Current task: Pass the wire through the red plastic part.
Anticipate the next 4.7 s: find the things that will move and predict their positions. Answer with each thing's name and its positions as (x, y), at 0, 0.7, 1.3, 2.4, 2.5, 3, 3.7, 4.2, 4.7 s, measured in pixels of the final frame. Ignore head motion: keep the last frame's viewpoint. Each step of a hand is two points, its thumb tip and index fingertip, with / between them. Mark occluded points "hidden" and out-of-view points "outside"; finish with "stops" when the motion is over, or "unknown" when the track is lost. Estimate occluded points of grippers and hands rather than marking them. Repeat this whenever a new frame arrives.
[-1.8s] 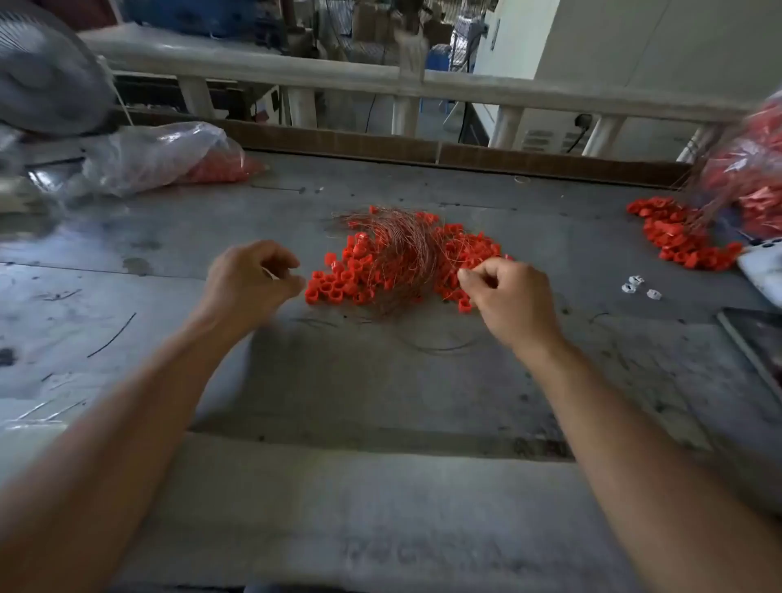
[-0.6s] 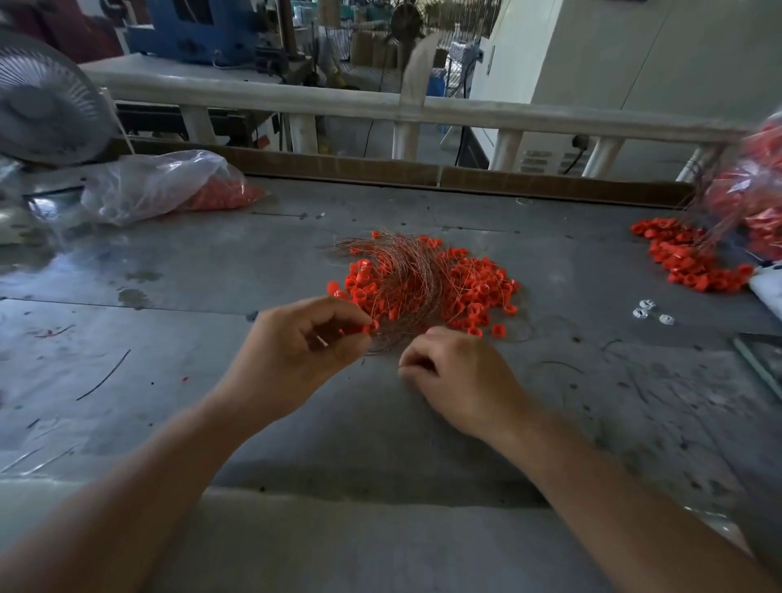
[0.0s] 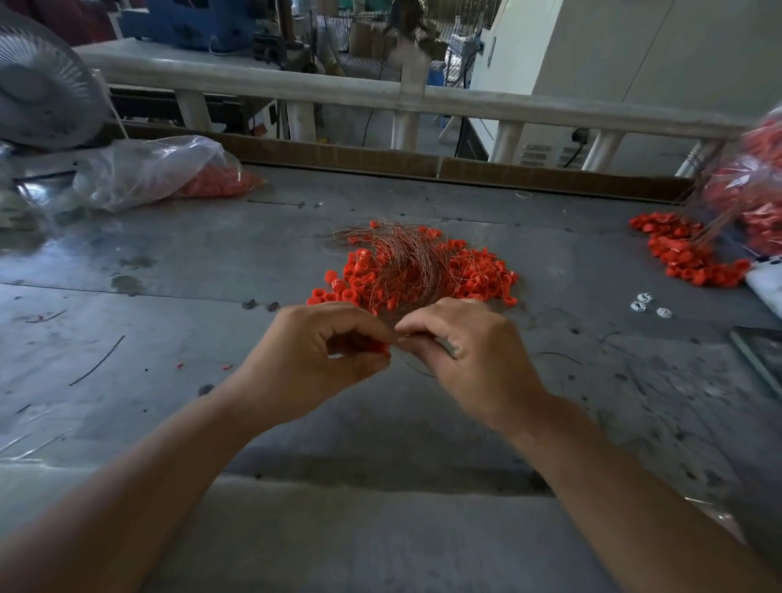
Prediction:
red plastic cap: (380, 348) (378, 323) (387, 320) (397, 320) (396, 320) (389, 314) (398, 323) (398, 324) (402, 329)
thin copper wire: (418, 368) (410, 310) (401, 320) (410, 322) (409, 322) (415, 328) (429, 387) (429, 390) (432, 403)
left hand: (386, 359)/(403, 336) (389, 353)/(394, 317) (395, 350)/(403, 318) (386, 334)/(406, 304) (384, 336)/(405, 306) (377, 331)/(402, 304) (385, 340)/(406, 318) stops
right hand: (397, 338)/(397, 330) (433, 294)/(431, 278) (403, 316)/(400, 321) (412, 319)/(407, 323) (410, 320)/(407, 324) (413, 322)/(431, 299) (505, 291)/(492, 288) (501, 295)/(496, 291) (479, 282)/(467, 274)

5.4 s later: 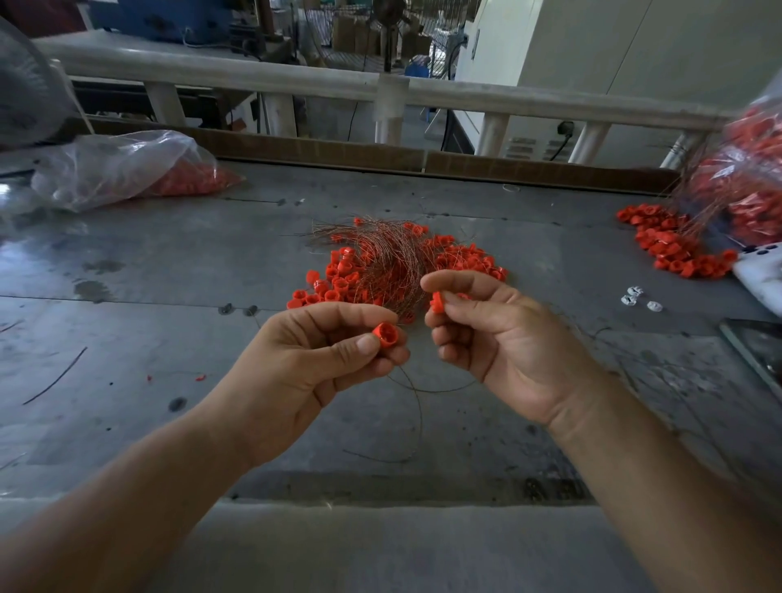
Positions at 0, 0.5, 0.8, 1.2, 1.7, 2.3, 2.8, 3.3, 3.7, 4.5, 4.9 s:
red plastic cap: (386, 334) (377, 329) (376, 333) (381, 340) (381, 350) (389, 359) (393, 362) (391, 367) (357, 344) (343, 432) (338, 467)
thin copper wire: (420, 416) (405, 415) (405, 423) (398, 414) (374, 419) (381, 430) (384, 439) (388, 449) hidden hidden hidden
red plastic insert: (437, 302) (394, 323) (387, 332) (389, 340) (386, 350) (393, 359) hidden hidden hidden hidden hidden
left hand: (374, 349)/(396, 326) (369, 347)/(393, 320) (372, 353)/(393, 328) (376, 357)/(398, 334) (379, 368)/(398, 347) (382, 377)/(410, 356) (405, 383)/(399, 300) (417, 377)/(413, 310) (362, 341)/(387, 283) (372, 463)/(378, 431) (386, 455)/(375, 447)
right hand: (442, 303)/(423, 290) (383, 335)/(382, 300) (379, 345)/(376, 315) (381, 350)/(377, 320) (380, 359)/(376, 337) (379, 372)/(381, 348) (373, 364)/(379, 363) (364, 376)/(370, 376) (393, 349)/(367, 349) (447, 423)/(460, 434) (433, 445)/(444, 440)

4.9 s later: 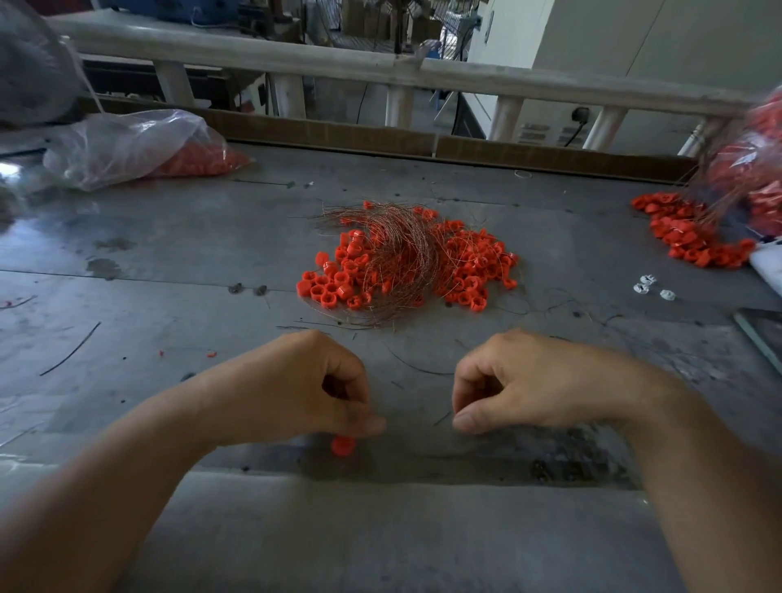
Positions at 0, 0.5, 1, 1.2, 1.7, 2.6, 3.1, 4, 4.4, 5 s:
red plastic cap: hidden hidden (296, 274) hidden hidden (379, 299) (380, 302) (396, 308) (399, 304) (400, 303)
thin copper wire: (431, 372) (431, 372) (431, 372) (428, 359) (417, 323) (424, 281) (421, 285) (422, 301) stops
left hand: (393, 430)/(382, 425) (298, 281)/(297, 256) (296, 272)/(298, 261) (308, 261)/(299, 267) (365, 325)/(381, 299) (374, 324)/(398, 288) (386, 327)/(400, 291) (390, 337)/(414, 291) (383, 335)/(415, 291) (380, 335)/(415, 287)
right hand: (439, 425)/(450, 420) (459, 295)/(472, 310) (408, 324)/(411, 331) (385, 352)/(397, 352) (402, 325)/(418, 330) (444, 279)/(445, 287) (440, 284)/(439, 294) (424, 291)/(430, 304) stops

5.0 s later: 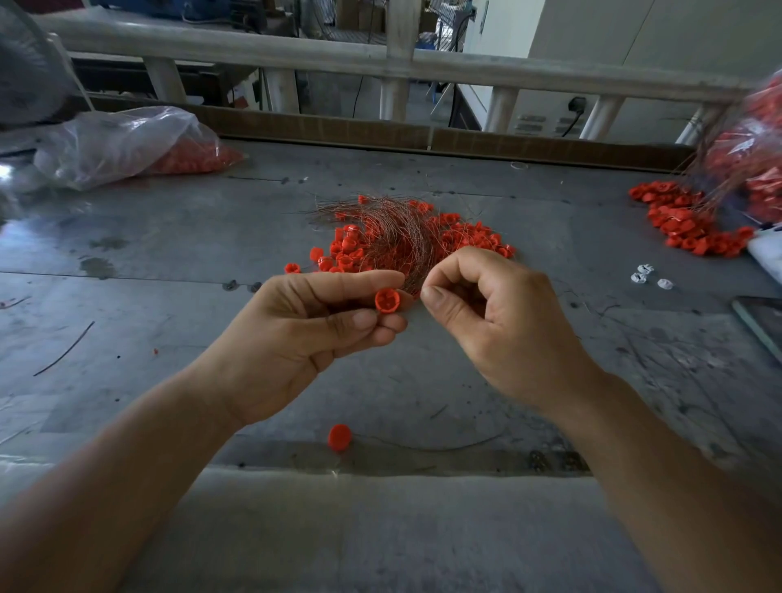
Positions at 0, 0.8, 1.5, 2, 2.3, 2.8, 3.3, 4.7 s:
red plastic cap: (387, 300) (382, 299) (385, 301) (402, 325) (406, 329) (405, 329) (404, 329) (388, 316)
thin copper wire: (411, 295) (410, 297) (437, 321) (470, 407) (471, 409) (472, 412) (471, 411) (452, 405)
left hand: (367, 332)/(402, 283) (367, 328)/(400, 283) (372, 322)/(400, 292) (392, 340)/(419, 324) (395, 346)/(425, 327) (392, 346)/(422, 330) (394, 348)/(421, 330) (384, 334)/(396, 312)
right hand: (417, 288)/(422, 301) (417, 291)/(421, 303) (436, 275)/(444, 308) (467, 287)/(458, 279) (459, 285)/(455, 279) (472, 269)/(459, 270) (475, 268)/(465, 256) (390, 323)/(384, 309)

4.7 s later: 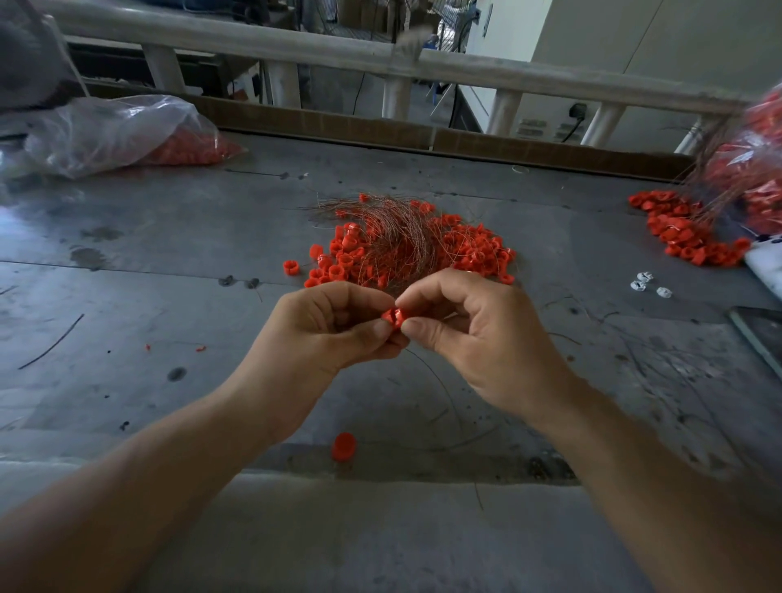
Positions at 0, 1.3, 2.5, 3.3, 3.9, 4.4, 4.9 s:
red plastic cap: (391, 317) (394, 331) hidden (400, 331) (347, 396) (340, 417) (340, 417)
thin copper wire: (455, 410) (463, 415) hidden hidden hidden hidden (443, 392)
left hand: (387, 335)/(399, 313) (389, 348)/(418, 326) (425, 332)/(414, 276) (405, 326)/(417, 292) (390, 330)/(370, 354) (295, 283)/(310, 254) (291, 275)/(302, 272)
right hand: (392, 324)/(388, 309) (384, 343)/(389, 322) (380, 338)/(383, 335) (390, 348)/(373, 308) (394, 399)/(385, 394) (388, 406)/(387, 396) (408, 335)/(412, 338)

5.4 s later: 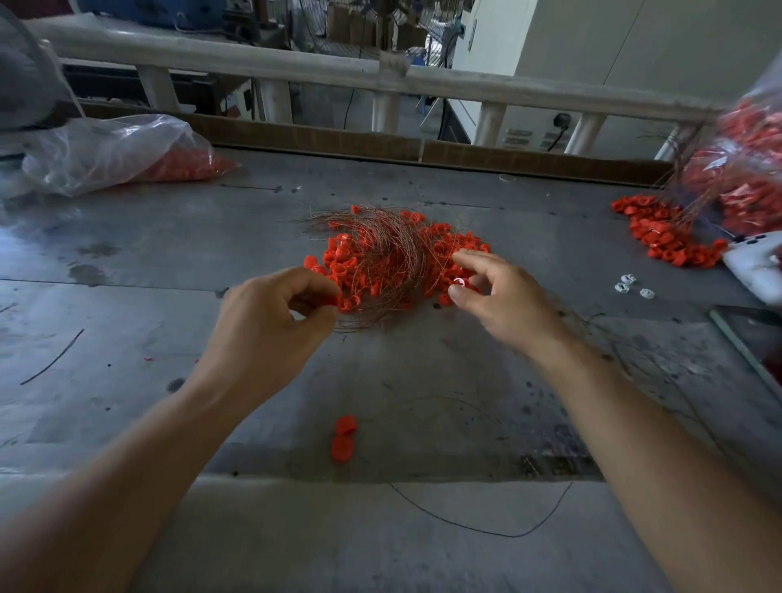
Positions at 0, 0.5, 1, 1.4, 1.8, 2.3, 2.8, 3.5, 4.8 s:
red plastic cap: (317, 298) (346, 305) (397, 321) (426, 361) (395, 313) (376, 297) (377, 294) (388, 306) (397, 299)
thin copper wire: hidden (472, 254) (495, 231) (463, 255) (422, 285) (415, 295) (418, 284) (414, 298) (418, 292)
left hand: (333, 306)/(350, 296) (346, 315)/(364, 301) (398, 331)/(419, 311) (435, 368)/(452, 349) (397, 328)/(406, 305) (379, 317)/(390, 295) (373, 323)/(401, 288) (396, 344)/(411, 301) (385, 319)/(410, 281)
right hand: (447, 284)/(449, 244) (481, 252)/(477, 236) (514, 217)/(527, 187) (407, 286)/(409, 268) (402, 279)/(385, 258) (423, 288)/(423, 296) (429, 268)/(435, 285) (423, 281)/(430, 303) (419, 284)/(431, 307)

